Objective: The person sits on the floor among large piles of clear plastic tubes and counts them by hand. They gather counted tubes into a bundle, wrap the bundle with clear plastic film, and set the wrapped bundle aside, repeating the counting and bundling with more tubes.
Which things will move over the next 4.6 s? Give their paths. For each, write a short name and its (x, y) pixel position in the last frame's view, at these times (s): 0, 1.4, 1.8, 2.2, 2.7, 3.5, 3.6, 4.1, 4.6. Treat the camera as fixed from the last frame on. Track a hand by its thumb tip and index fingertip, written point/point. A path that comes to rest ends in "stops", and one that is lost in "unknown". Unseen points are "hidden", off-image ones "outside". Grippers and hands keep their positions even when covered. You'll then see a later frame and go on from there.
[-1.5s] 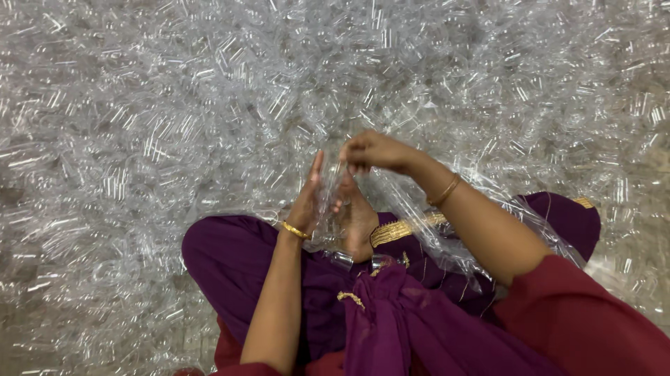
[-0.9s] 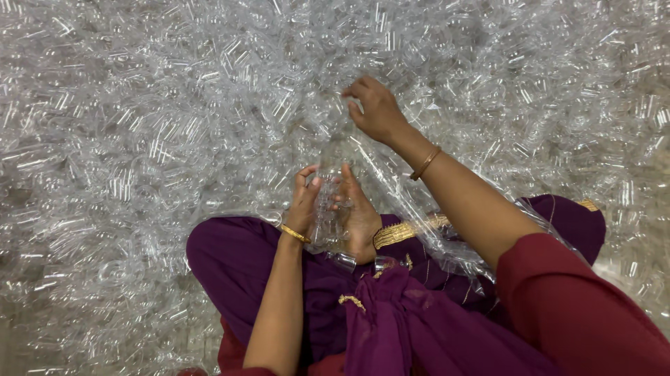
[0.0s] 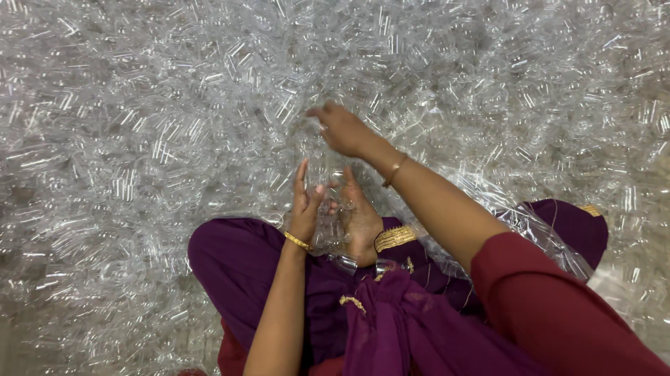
long stack of clear plastic tubes: (322, 193) (334, 189) (335, 182) (344, 168) (335, 165) (329, 138) (327, 124) (311, 57) (347, 81)
left hand: (324, 187)/(307, 160) (340, 195)/(324, 162) (339, 192)/(322, 160) (344, 196)/(328, 163) (335, 192)/(318, 161) (334, 177)/(313, 143) (326, 174)/(309, 142) (333, 125)/(311, 91) (362, 163)/(333, 103)
right hand: (321, 133)/(310, 115) (364, 130)/(372, 138) (380, 119)/(372, 114) (370, 101)/(371, 102) (352, 112)/(352, 106) (383, 116)/(371, 103) (390, 118)/(381, 107) (352, 183)/(345, 161) (380, 165)/(379, 138)

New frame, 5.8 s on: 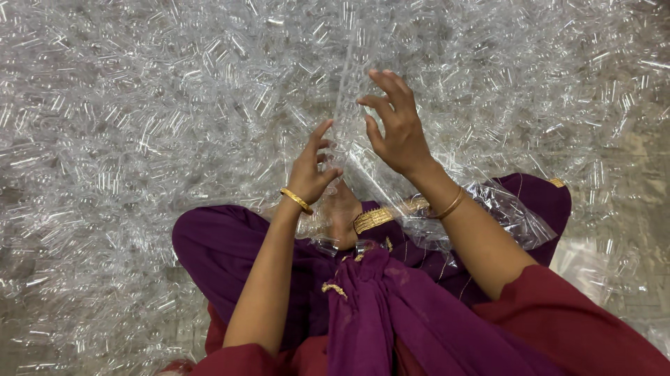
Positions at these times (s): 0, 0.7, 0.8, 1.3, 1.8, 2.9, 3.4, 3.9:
long stack of clear plastic tubes: (352, 94) (343, 77) (346, 78) (549, 123) (524, 269) hidden hidden hidden
clear plastic film: (476, 204) (476, 204) (476, 204) (441, 191) (427, 183) (473, 219) stops
left hand: (343, 173)/(329, 120) (349, 163)/(327, 110) (361, 158)/(333, 106) (515, 244)/(518, 217) (486, 199)/(517, 198) (341, 171)/(344, 149) (325, 203)/(322, 180) (328, 187)/(313, 167)
right hand: (370, 116)/(361, 101) (369, 145)/(369, 109) (363, 165)/(362, 132) (523, 189)/(551, 162) (567, 319)/(579, 291) (599, 273)/(588, 273) (366, 172)/(359, 162) (357, 149)/(362, 129)

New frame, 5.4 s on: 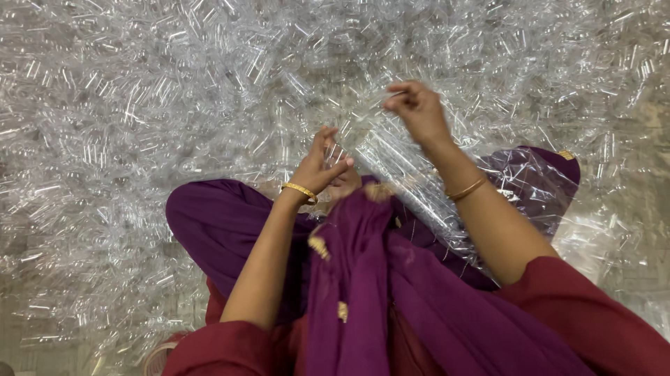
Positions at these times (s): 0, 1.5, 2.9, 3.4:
short stack of clear plastic tubes: (336, 155) (290, 166) (302, 146) (285, 158)
left hand: (353, 161)/(337, 131) (288, 146)/(281, 129) (310, 133)/(296, 99) (292, 144)/(280, 117)
right hand: (386, 103)/(385, 91) (302, 166)/(304, 149) (308, 97)/(315, 116) (328, 98)/(321, 97)

